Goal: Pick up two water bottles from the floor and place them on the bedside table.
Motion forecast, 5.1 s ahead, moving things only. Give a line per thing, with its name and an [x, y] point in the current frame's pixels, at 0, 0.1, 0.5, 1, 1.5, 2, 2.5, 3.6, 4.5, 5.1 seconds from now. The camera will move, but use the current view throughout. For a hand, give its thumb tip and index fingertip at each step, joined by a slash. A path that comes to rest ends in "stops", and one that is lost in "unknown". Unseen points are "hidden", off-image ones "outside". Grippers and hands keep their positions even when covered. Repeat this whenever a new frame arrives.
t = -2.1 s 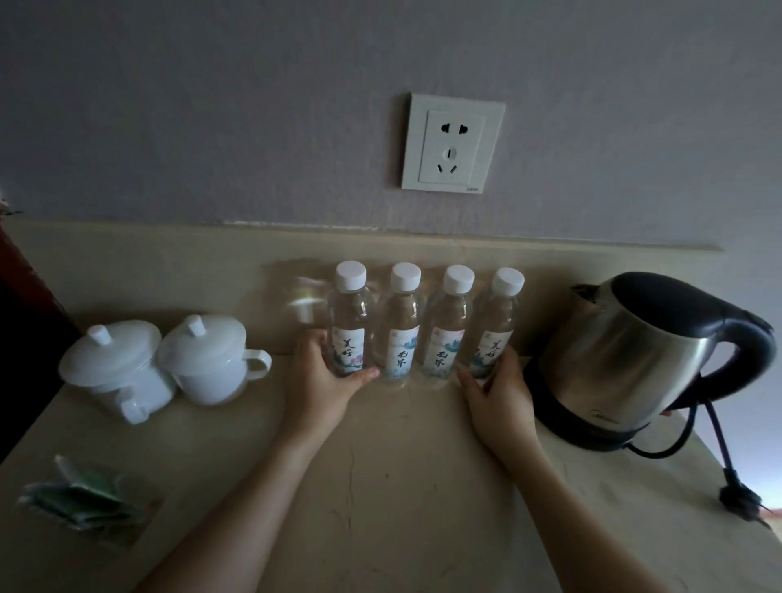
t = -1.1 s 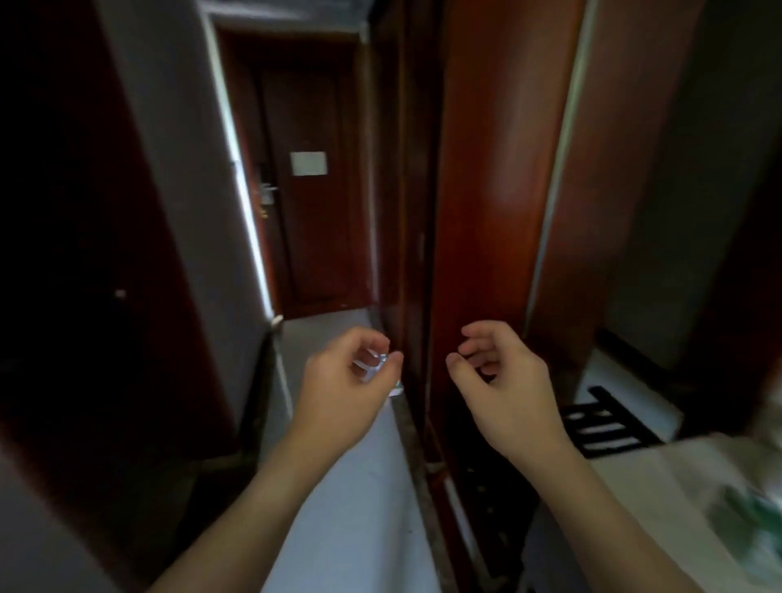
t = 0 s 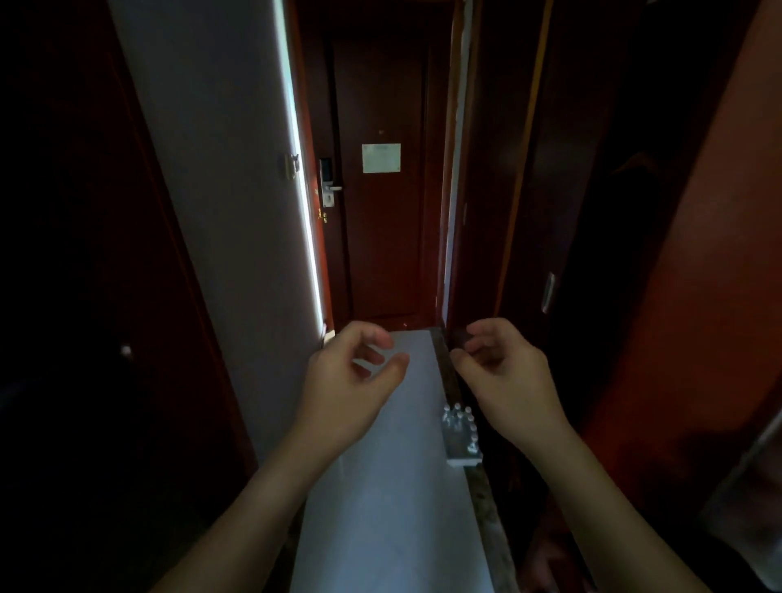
clear water bottle with white cap: [447, 417] [447, 417] [447, 417] [447, 417] [447, 417] [447, 417] [447, 417] [456, 291] [464, 166] [485, 180]
clear water bottle with white cap: [459, 423] [459, 423] [459, 423] [459, 423] [459, 423] [459, 423] [459, 423] [472, 295] [480, 169] [477, 205]
left hand: [401, 357]/[393, 348] [397, 318]/[390, 308] [375, 252]/[371, 247] [396, 224]/[395, 222] [437, 245]/[435, 240] [448, 324]/[447, 319] [446, 411]/[445, 402] [458, 296]/[458, 290] [467, 162]/[473, 160] [479, 174]/[502, 169]
right hand: [451, 351]/[462, 329] [439, 309]/[448, 290] [408, 253]/[415, 242] [419, 233]/[425, 226] [451, 249]/[456, 243] [461, 332]/[466, 331] [450, 413]/[462, 412] [460, 293]/[471, 291] [473, 165]/[483, 155] [482, 192]/[487, 179]

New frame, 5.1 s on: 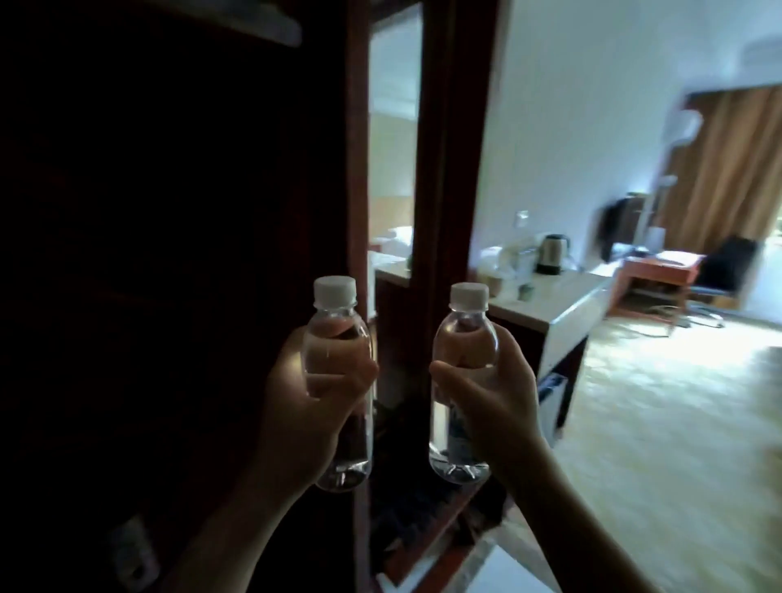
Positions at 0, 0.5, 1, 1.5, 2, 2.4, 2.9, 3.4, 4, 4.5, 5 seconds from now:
clear water bottle with white cap: [338, 385] [664, 335] [678, 282] [737, 256] [754, 242] [732, 234] [755, 228] [758, 222] [764, 217] [781, 213] outside
clear water bottle with white cap: [463, 384] outside [779, 310] outside outside outside outside outside outside outside outside
left hand: [372, 371]/[355, 331] [701, 329]/[663, 304] [703, 282]/[684, 266] [758, 249]/[746, 245] [770, 234]/[759, 234] [744, 228]/[737, 228] [766, 224]/[763, 222] [766, 218]/[763, 217] [772, 214]/[769, 214] outside outside
right hand: [429, 374]/[450, 335] [768, 349]/outside [755, 296]/[777, 289] outside outside outside outside outside outside outside outside

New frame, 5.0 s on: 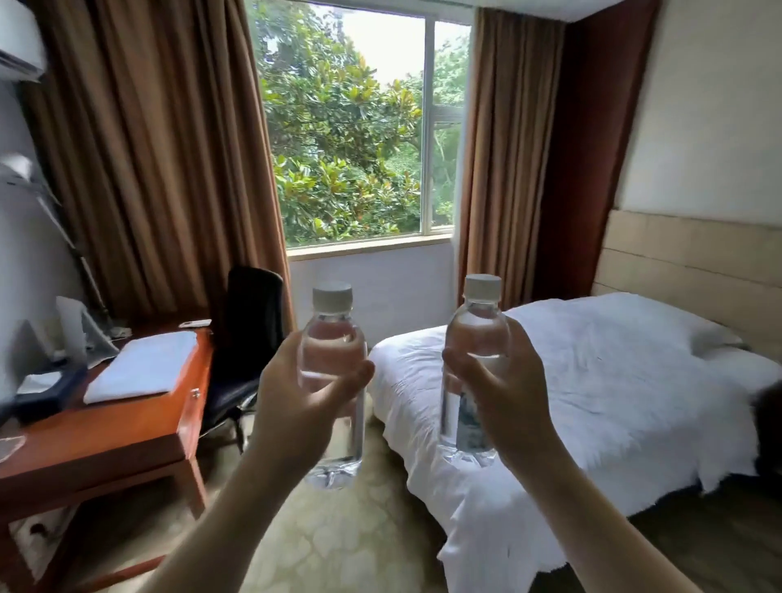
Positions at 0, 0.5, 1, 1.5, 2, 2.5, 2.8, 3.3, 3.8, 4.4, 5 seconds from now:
clear water bottle with white cap: [332, 386] [523, 265] [749, 265] outside outside outside outside outside outside outside outside
clear water bottle with white cap: [474, 370] [640, 314] outside outside outside outside outside outside outside outside outside
left hand: [371, 364]/[350, 332] [567, 284]/[570, 267] [775, 281]/[776, 271] outside outside outside outside outside outside outside outside
right hand: [441, 344]/[456, 324] [639, 308]/[667, 290] outside outside outside outside outside outside outside outside outside

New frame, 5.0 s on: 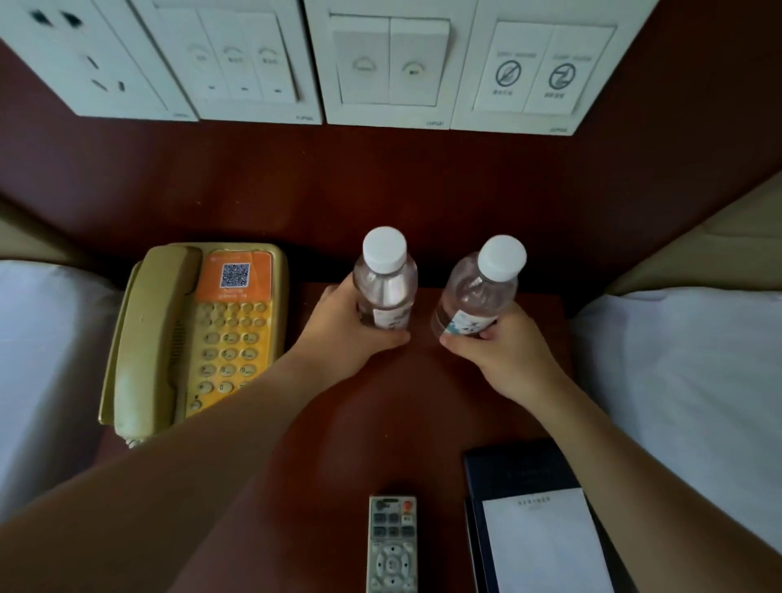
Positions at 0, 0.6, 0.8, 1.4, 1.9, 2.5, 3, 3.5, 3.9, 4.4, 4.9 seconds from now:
clear water bottle with white cap: [385, 281] [388, 270] [396, 265] [397, 265] hidden hidden hidden hidden hidden hidden hidden
clear water bottle with white cap: [477, 291] [462, 273] [461, 272] [460, 272] hidden hidden hidden hidden hidden hidden hidden
left hand: [405, 339]/[390, 289] [395, 334]/[400, 297] [405, 328]/[405, 285] [416, 328]/[390, 262] unknown
right hand: [442, 341]/[452, 300] [424, 324]/[443, 271] [422, 323]/[443, 269] [420, 332]/[465, 262] unknown

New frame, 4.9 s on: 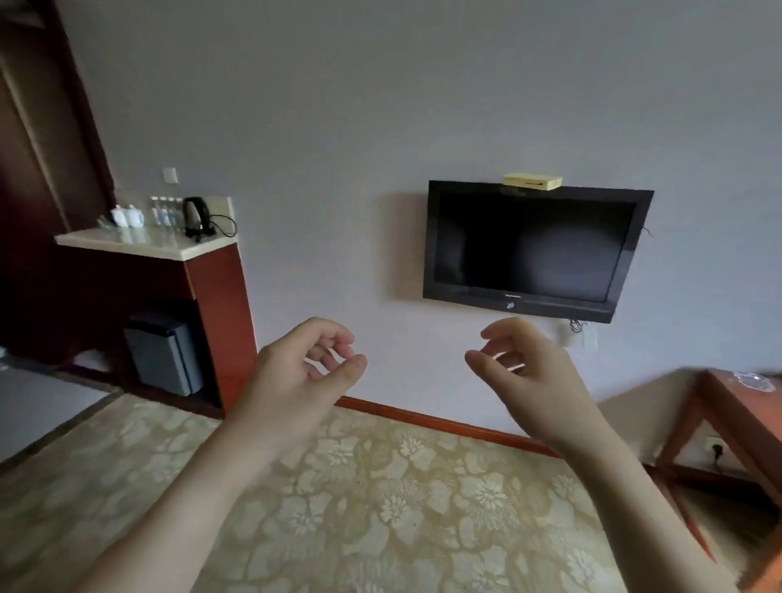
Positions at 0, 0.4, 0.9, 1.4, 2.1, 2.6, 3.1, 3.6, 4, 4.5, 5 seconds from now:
left hand: [361, 362]/[359, 346] [188, 305]/[187, 296] [85, 248]/[81, 245] [32, 223]/[27, 224] outside outside outside outside outside outside outside
right hand: [472, 354]/[478, 338] [246, 284]/[252, 276] [121, 238]/[123, 235] [65, 219]/[65, 214] outside outside outside outside outside outside outside

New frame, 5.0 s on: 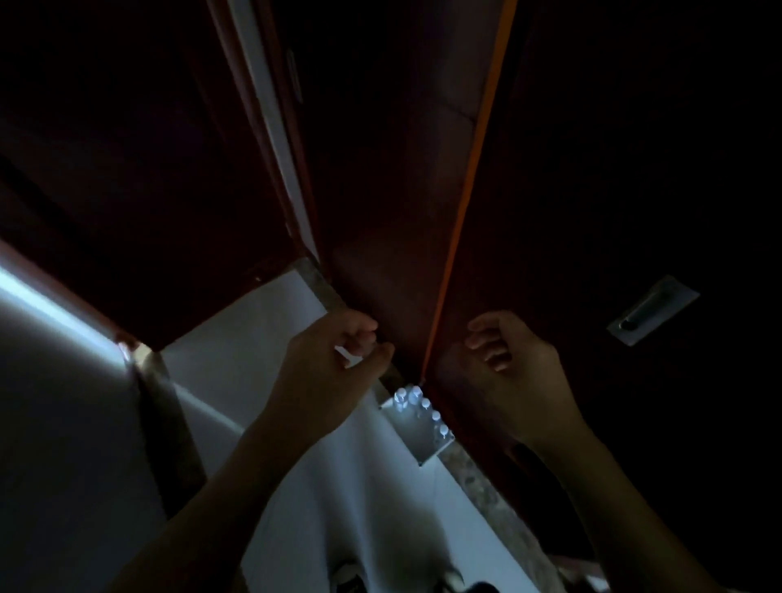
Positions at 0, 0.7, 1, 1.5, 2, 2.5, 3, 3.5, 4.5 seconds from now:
clear water bottle with white cap: [401, 399] [401, 399] [401, 399] [400, 398] [419, 325] [447, 130] [504, 43] hidden hidden
clear water bottle with white cap: [441, 433] [441, 433] [441, 433] [444, 437] [456, 358] [517, 131] [571, 65] hidden hidden
left hand: [386, 349]/[378, 335] [411, 371]/[404, 363] [407, 402]/[394, 386] [406, 407]/[403, 396] [427, 338]/[427, 322] [464, 126]/[467, 111] [540, 19]/[532, 22] unknown
right hand: [458, 352]/[465, 336] [436, 377]/[442, 375] [430, 421]/[450, 412] [429, 435]/[447, 431] [445, 364]/[463, 350] [505, 125]/[529, 91] [563, 25]/outside unknown

